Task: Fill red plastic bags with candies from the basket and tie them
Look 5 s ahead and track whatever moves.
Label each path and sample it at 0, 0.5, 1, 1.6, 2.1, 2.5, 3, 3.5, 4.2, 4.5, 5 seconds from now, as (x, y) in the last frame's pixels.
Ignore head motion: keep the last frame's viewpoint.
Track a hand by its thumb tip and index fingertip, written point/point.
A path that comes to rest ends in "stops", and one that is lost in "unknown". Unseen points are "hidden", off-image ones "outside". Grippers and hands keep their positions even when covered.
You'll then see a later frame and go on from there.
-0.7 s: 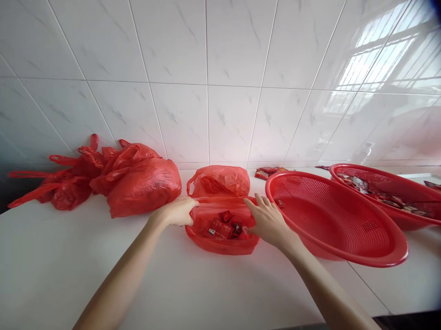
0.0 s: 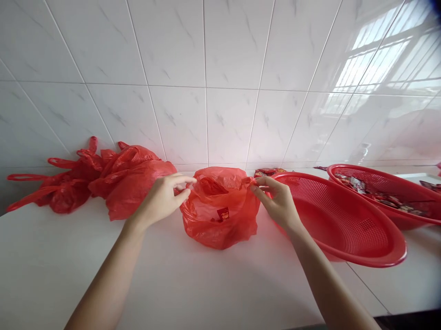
red plastic bag: (220, 215) (221, 215) (209, 205) (219, 193) (226, 198) (227, 196) (219, 198) (222, 212) (219, 206) (219, 211) (220, 211)
left hand: (191, 191)/(199, 184) (223, 175)/(227, 170) (206, 159)/(207, 155) (177, 159)/(178, 149) (194, 201)/(196, 161) (195, 199)/(202, 169) (199, 168)/(203, 173) (228, 179)/(224, 190) (215, 177)/(213, 173) (214, 194)/(210, 199) (219, 183)/(216, 193)
right hand: (252, 186)/(251, 189) (226, 178)/(226, 177) (212, 193)/(211, 188) (255, 159)/(247, 164) (253, 162)/(251, 166) (252, 164)/(253, 167) (251, 167)/(253, 170) (228, 176)/(234, 186) (228, 192)/(221, 188) stops

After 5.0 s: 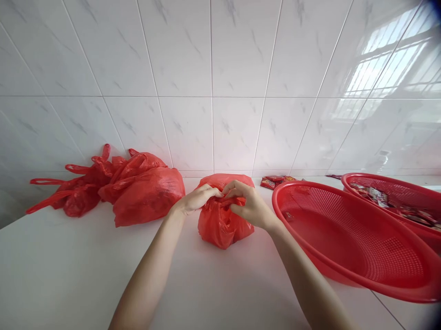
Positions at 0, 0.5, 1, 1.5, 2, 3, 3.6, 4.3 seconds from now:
red plastic bag: (224, 223) (223, 223) (221, 223) (224, 221) (225, 224) (226, 228) (230, 233) (231, 237)
right hand: (234, 206)/(224, 197) (227, 203)/(218, 199) (225, 200)/(215, 202) (237, 199)/(231, 201) (253, 223)/(249, 226) (225, 214)/(226, 209) (216, 217)/(215, 217) (217, 230)/(214, 226)

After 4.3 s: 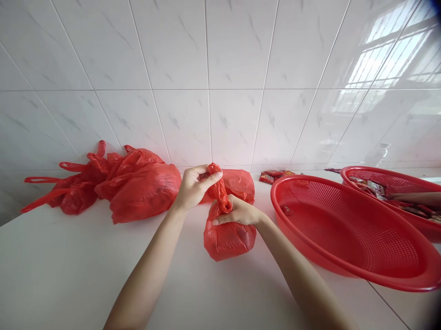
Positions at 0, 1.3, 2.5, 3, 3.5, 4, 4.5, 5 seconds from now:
red plastic bag: (228, 233) (219, 216) (217, 213) (220, 208) (218, 221) (218, 220) (222, 218) (228, 212)
left hand: (223, 174)/(220, 180) (209, 184)/(209, 182) (214, 197)/(197, 196) (217, 185)/(207, 192) (221, 188)/(223, 189) (220, 183)/(225, 180) (224, 193)/(225, 175) (230, 204)/(233, 199)
right hand: (215, 226)/(212, 222) (224, 191)/(224, 197) (233, 197)/(242, 199) (227, 192)/(223, 193) (222, 198)/(217, 202) (223, 194)/(220, 197) (227, 188)/(223, 193) (232, 180)/(231, 189)

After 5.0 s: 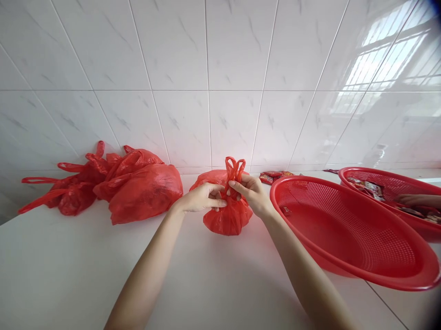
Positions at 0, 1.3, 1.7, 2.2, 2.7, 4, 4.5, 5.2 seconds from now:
red plastic bag: (228, 213) (227, 213) (226, 213) (218, 206) (215, 205) (62, 198) (57, 205) (43, 224)
left hand: (230, 205)/(233, 200) (232, 185)/(232, 192) (229, 184)/(229, 189) (219, 176)/(215, 185) (223, 178)/(222, 184) (64, 161)/(52, 177) unknown
right hand: (232, 181)/(231, 189) (223, 196)/(230, 202) (221, 201)/(227, 201) (223, 199)/(230, 203) (214, 203)/(212, 196) (273, 184)/(265, 169) (306, 172)/(297, 161) (313, 170)/(306, 162)

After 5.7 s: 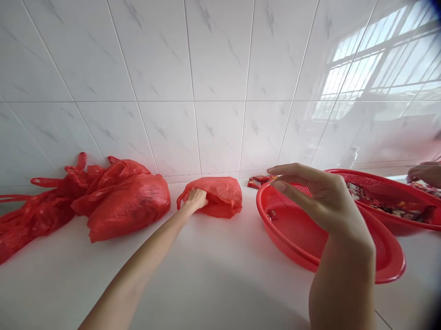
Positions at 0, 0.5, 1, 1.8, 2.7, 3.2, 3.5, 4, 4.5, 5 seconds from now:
red plastic bag: hidden (206, 195) (200, 204) (217, 198) (209, 192) (208, 195) (217, 189) (213, 205) (204, 223) (212, 218)
left hand: (208, 200)/(208, 197) (205, 189)/(207, 188) (199, 194)/(200, 200) (219, 203)/(220, 198) (175, 180)/(178, 178) (189, 192)/(193, 199) (198, 209)/(207, 201) (198, 216)/(196, 188) (197, 196)/(191, 205) (185, 205)/(187, 194)
right hand: (277, 184)/(271, 175) (253, 199)/(245, 189) (224, 222)/(216, 218) (224, 205)/(231, 206) (236, 193)/(238, 166) (234, 195)/(224, 194) (247, 184)/(249, 188) (254, 217)/(241, 223) (216, 216)/(232, 233) (232, 224)/(238, 230)

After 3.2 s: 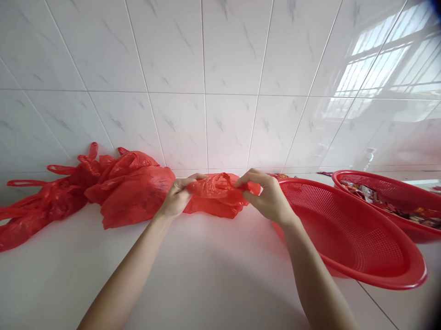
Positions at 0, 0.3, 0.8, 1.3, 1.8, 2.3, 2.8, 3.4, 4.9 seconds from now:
red plastic bag: (219, 190) (229, 184) (223, 200) (214, 217) (221, 213) (229, 242) (218, 227) (224, 232) (217, 232)
left hand: (201, 186)/(205, 192) (210, 203)/(218, 195) (207, 209)/(205, 182) (208, 190)/(202, 198) (196, 198)/(198, 188) (211, 236)/(215, 244) (185, 235)/(197, 231) (205, 245)/(204, 231) unknown
right hand: (247, 191)/(237, 189) (261, 181)/(264, 184) (269, 214)/(256, 220) (228, 211)/(244, 229) (241, 220)/(247, 226) (244, 231)/(243, 232) (245, 226)/(240, 223) (237, 218)/(232, 209) (331, 170)/(325, 170)

